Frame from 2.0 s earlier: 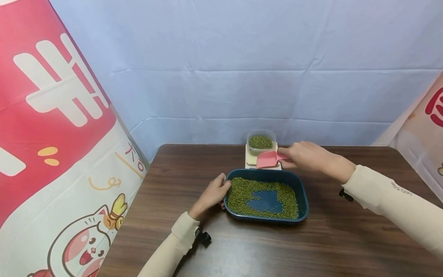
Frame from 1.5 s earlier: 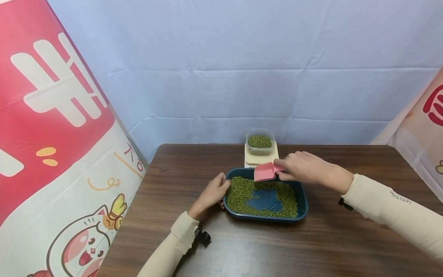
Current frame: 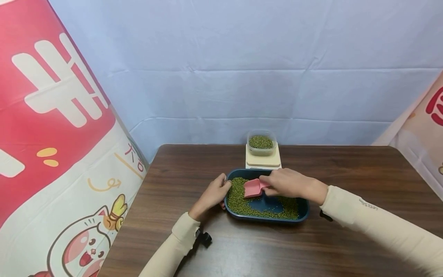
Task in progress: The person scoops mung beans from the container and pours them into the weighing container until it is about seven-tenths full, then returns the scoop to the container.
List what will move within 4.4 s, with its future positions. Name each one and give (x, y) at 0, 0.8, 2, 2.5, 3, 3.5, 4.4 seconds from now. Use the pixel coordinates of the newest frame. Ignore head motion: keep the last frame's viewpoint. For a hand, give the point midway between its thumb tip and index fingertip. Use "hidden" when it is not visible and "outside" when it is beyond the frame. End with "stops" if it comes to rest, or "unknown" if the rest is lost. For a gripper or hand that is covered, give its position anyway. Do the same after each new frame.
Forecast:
pink plastic scoop: (255, 188) (245, 189) (247, 186) (252, 183) (255, 182) (256, 178) (261, 168)
right hand: (270, 188) (260, 190) (263, 189) (270, 187) (275, 185) (276, 183) (281, 173)

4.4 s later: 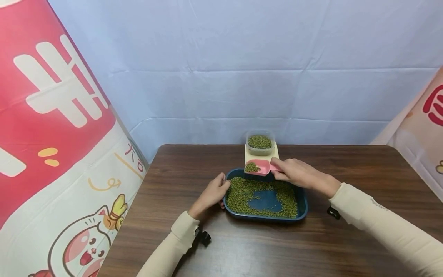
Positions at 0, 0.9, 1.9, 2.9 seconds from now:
pink plastic scoop: (260, 168) (268, 150) (273, 140) hidden
right hand: (279, 172) (285, 155) (288, 144) unknown

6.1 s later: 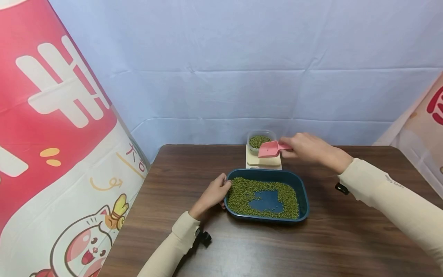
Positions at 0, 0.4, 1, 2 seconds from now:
pink plastic scoop: (271, 149) (267, 160) (260, 180) (257, 193)
right hand: (287, 152) (285, 163) (277, 181) (277, 197)

